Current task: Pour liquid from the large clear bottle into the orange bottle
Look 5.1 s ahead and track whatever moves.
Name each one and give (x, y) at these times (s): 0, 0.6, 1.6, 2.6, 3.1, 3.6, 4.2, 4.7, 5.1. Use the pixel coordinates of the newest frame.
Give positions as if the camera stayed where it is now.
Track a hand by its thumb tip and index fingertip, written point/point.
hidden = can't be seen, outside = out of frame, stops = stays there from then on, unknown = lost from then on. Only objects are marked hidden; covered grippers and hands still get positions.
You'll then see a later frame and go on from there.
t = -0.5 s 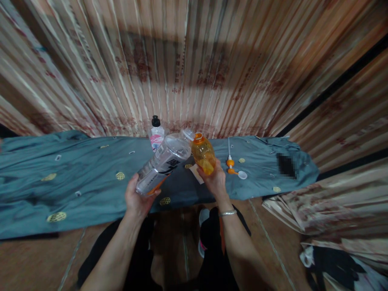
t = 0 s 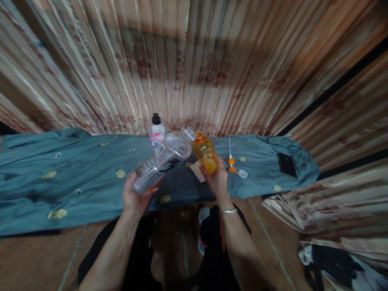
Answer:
large clear plastic bottle: (162, 161) (158, 163) (159, 164) (153, 164) (153, 163) (151, 161) (150, 160) stops
left hand: (136, 170)/(142, 169) (130, 171)/(136, 168) (130, 172)/(137, 169) (123, 172)/(125, 165) (129, 183)/(123, 164) (133, 182)/(129, 166) (133, 178)/(125, 162) stops

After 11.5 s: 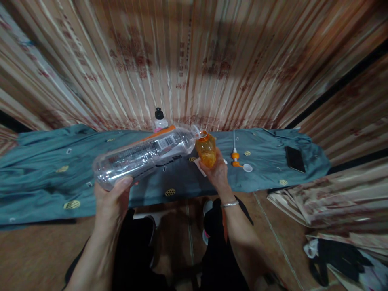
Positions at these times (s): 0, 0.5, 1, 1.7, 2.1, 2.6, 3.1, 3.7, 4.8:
left hand: (135, 175)/(119, 155) (135, 175)/(123, 158) (135, 174)/(123, 156) (135, 174)/(121, 152) (137, 174)/(121, 152) (137, 174)/(120, 151) (136, 174)/(119, 151) (137, 175)/(118, 148) (138, 174)/(116, 148)

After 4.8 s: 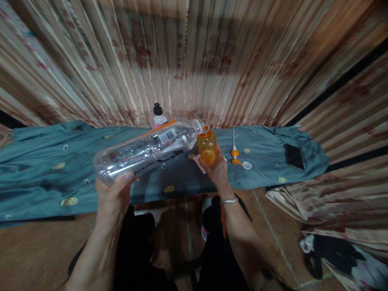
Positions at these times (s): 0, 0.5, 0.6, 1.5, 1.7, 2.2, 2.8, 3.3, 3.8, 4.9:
large clear plastic bottle: (149, 149) (149, 149) (149, 149) (149, 149) (148, 149) (148, 149) (152, 150) (163, 152) (166, 154) (172, 157)
left hand: (137, 170)/(114, 144) (138, 170)/(115, 144) (139, 170)/(115, 144) (138, 170)/(119, 145) (137, 169)/(119, 147) (136, 169)/(115, 145) (139, 172)/(114, 149) (154, 179)/(127, 153) (154, 176)/(147, 163) (158, 172)/(160, 166)

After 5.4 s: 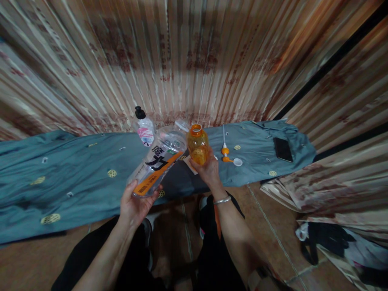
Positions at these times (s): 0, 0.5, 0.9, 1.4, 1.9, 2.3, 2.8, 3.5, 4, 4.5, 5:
large clear plastic bottle: (158, 161) (156, 162) (152, 162) (152, 152) (156, 148) (159, 151) (157, 149) (155, 149) (151, 147) (141, 147) (136, 149)
left hand: (142, 179)/(147, 172) (138, 178)/(142, 170) (131, 178)/(134, 168) (129, 167)/(131, 157) (142, 162)/(142, 155) (149, 174)/(143, 156) (144, 172)/(135, 152) (143, 168)/(135, 150) (137, 165)/(127, 149) (125, 165)/(115, 149) (121, 165)/(108, 147)

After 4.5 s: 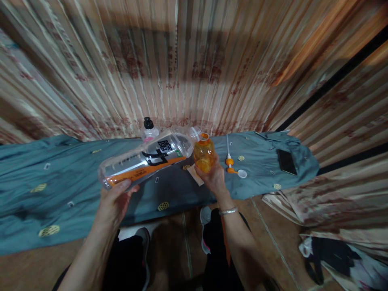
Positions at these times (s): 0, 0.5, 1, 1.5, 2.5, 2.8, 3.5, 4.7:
left hand: (134, 177)/(123, 159) (131, 179)/(117, 158) (126, 178)/(116, 161) (126, 176)/(116, 160) (129, 174)/(121, 165) stops

